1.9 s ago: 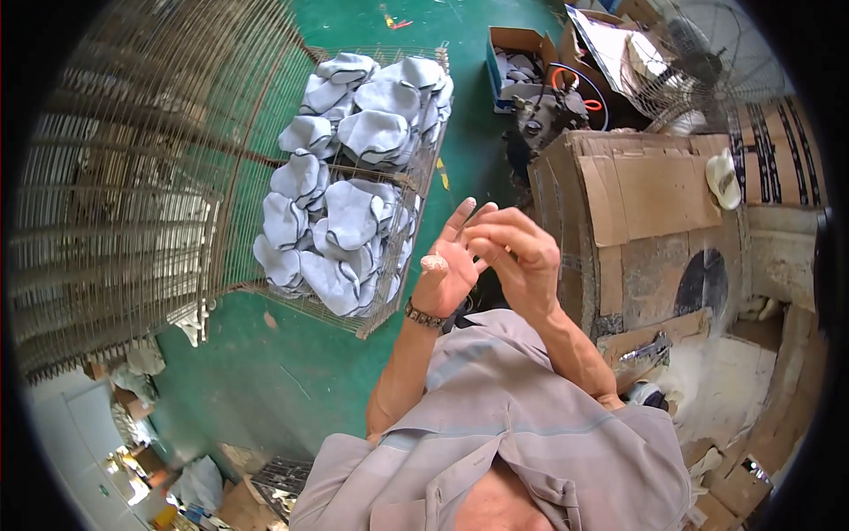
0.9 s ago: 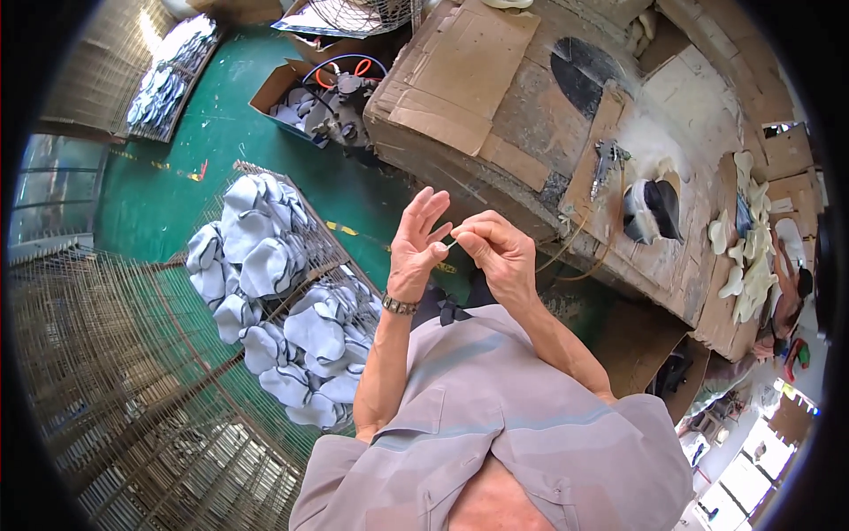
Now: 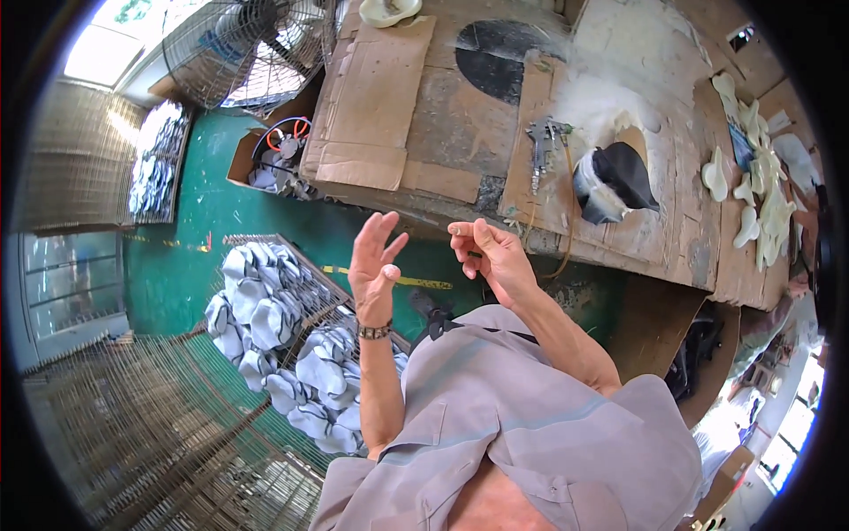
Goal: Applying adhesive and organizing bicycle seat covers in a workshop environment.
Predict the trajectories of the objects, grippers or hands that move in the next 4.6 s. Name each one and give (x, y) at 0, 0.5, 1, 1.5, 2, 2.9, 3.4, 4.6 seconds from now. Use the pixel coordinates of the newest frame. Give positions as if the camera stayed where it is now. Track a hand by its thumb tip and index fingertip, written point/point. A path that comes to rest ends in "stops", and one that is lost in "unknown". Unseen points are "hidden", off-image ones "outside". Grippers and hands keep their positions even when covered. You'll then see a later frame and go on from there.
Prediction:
left hand: (396, 266)/(377, 214) (410, 271)/(406, 228) (432, 271)/(422, 237) (385, 281)/(435, 219) (384, 285)/(419, 207) (404, 300)/(433, 203) (421, 308)/(352, 197) (406, 303)/(345, 222)
right hand: (480, 223)/(456, 231) (517, 237)/(523, 210) (547, 192)/(560, 163) (509, 220)/(503, 218) (402, 328)/(388, 280) (396, 281)/(396, 298) (435, 271)/(421, 281) (416, 288)/(435, 289)

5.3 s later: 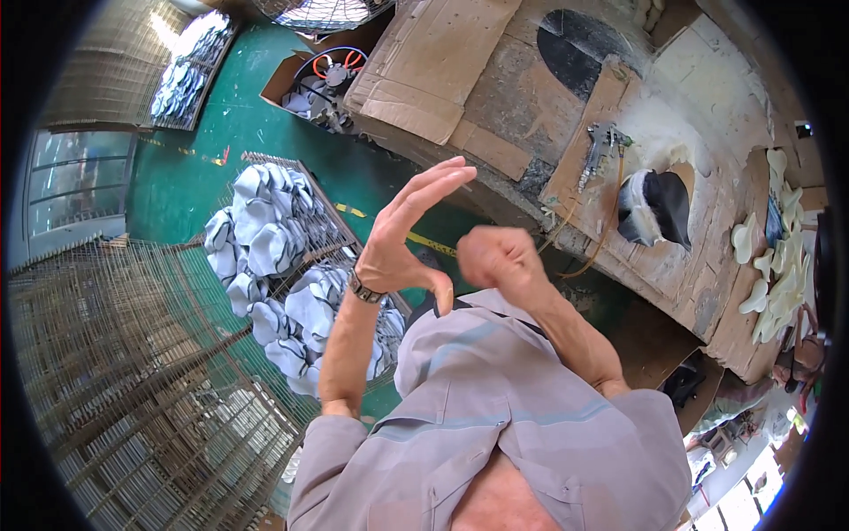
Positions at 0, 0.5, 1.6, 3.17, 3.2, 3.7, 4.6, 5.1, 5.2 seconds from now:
left hand: (460, 311)/(464, 175) (406, 300)/(436, 168) (378, 293)/(441, 185) (453, 224)/(442, 190) (455, 224)/(444, 190) (457, 230)/(448, 189) (244, 244)/(303, 162) (208, 217)/(241, 162) (207, 215)/(233, 160)
right hand: (466, 254)/(466, 286) (450, 275)/(426, 252) (391, 284)/(390, 283) (596, 205)/(607, 184) (595, 202)/(609, 180) (589, 213)/(591, 204) (340, 181)/(345, 176) (235, 176)/(227, 152) (234, 171)/(230, 157)

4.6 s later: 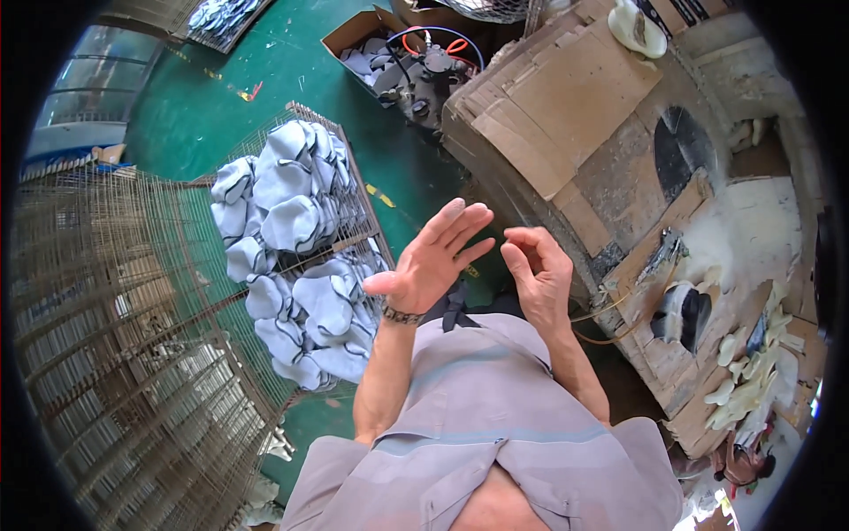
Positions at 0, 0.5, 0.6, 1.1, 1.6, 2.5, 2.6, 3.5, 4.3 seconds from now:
left hand: (366, 291)/(461, 198) (277, 204)/(357, 148) (278, 202)/(353, 144) (310, 179)/(421, 129) (344, 230)/(445, 179) (563, 297)/(637, 269) (574, 297)/(632, 269) (655, 354)/(647, 281) (607, 329)/(596, 279)
right hand: (504, 246)/(507, 239) (347, 167)/(346, 128) (345, 159)/(344, 134) (411, 116)/(407, 130) (461, 175)/(446, 158) (650, 288)/(634, 269) (650, 291)/(643, 274) (652, 278)/(635, 278) (692, 314)/(674, 283)

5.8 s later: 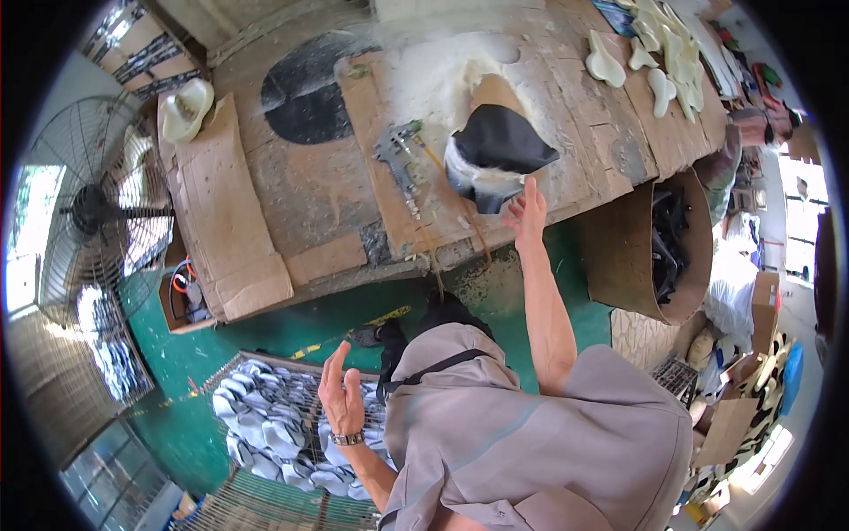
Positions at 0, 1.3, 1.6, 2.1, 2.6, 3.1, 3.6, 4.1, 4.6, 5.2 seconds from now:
black-topped glue-crusted spraying stand: (497, 155) (493, 151) (540, 122) (526, 156) (534, 151) (510, 160) (476, 191) (476, 191) hidden hidden
left hand: (352, 369)/(345, 346) (379, 339)/(370, 317) (375, 342)/(367, 320) (376, 329)/(366, 308) (369, 327)/(360, 305) (331, 372)/(320, 353) (263, 436)/(254, 425) (249, 452)/(247, 446) (199, 408)/(197, 405) (178, 350)/(181, 346)
right hand: (528, 182)/(527, 191) (520, 156)/(524, 175) (561, 128)/(570, 147) (545, 182)/(555, 187) (514, 132)/(531, 111) (506, 135)/(516, 121) (347, 258)/(349, 234) (272, 336)/(273, 320) (206, 337)/(207, 326) (169, 309)/(166, 299)

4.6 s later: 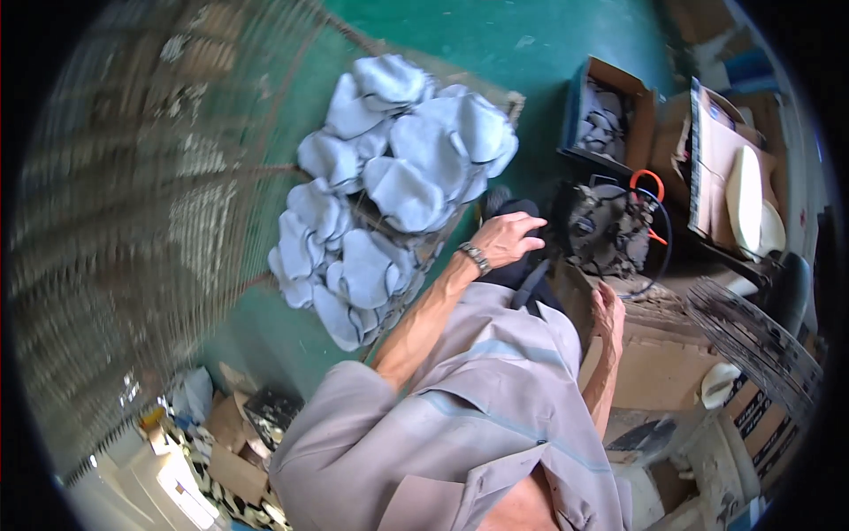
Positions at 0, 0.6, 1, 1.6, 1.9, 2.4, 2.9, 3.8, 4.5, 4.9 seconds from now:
open cardboard box with blue sides: (608, 117) (608, 117) (611, 102) (624, 101) (629, 108) stops
bunch of grey and black seat covers: hidden hidden hidden hidden (598, 112) (575, 131) (588, 138) (584, 112) (599, 110) (610, 110)
left hand: (543, 244)/(545, 224) (591, 134)/(590, 133) (592, 129)/(589, 130) (580, 123)/(577, 121) (589, 111)/(595, 90) (582, 139)/(585, 141) (586, 149)/(591, 146) (579, 116)/(565, 111) (596, 111)/(583, 107) (605, 112)/(595, 106)
right hand: (600, 291)/(605, 283) (646, 195)/(656, 196) (644, 186)/(643, 189) stops

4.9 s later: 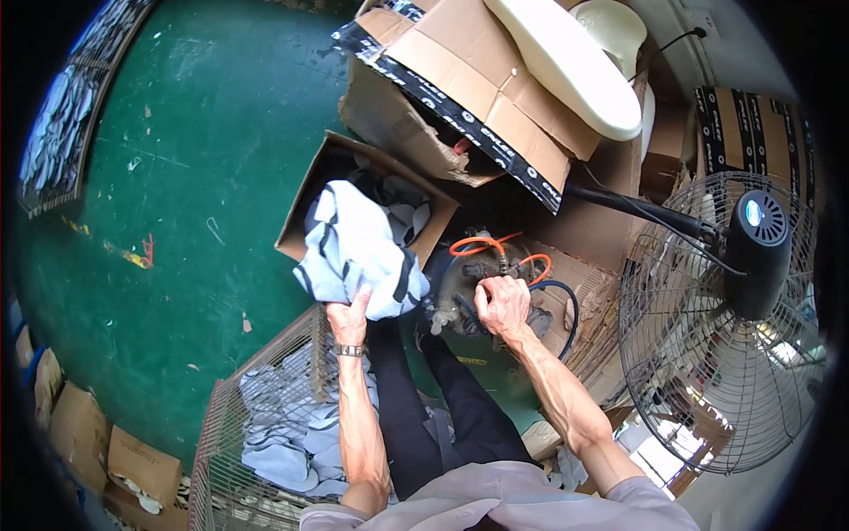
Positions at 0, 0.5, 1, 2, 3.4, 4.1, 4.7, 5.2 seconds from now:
bunch of grey and black seat covers: (358, 252) (384, 288) (401, 357) (365, 264) (373, 280) (441, 269) (413, 257) (396, 308)
left hand: (365, 284)/(346, 274) (394, 336)/(367, 346) (396, 403)/(374, 353) (353, 296)/(341, 277) (374, 264)/(353, 253) (367, 289)/(357, 272) (378, 334)/(406, 321) (363, 326)/(360, 307)
right hand: (482, 288)/(486, 288) (474, 291)/(486, 266) (462, 319)/(431, 281) (405, 280)/(410, 242) (387, 317)/(382, 298) (441, 288)/(443, 264) (421, 300)/(409, 289) (400, 332)/(392, 318)

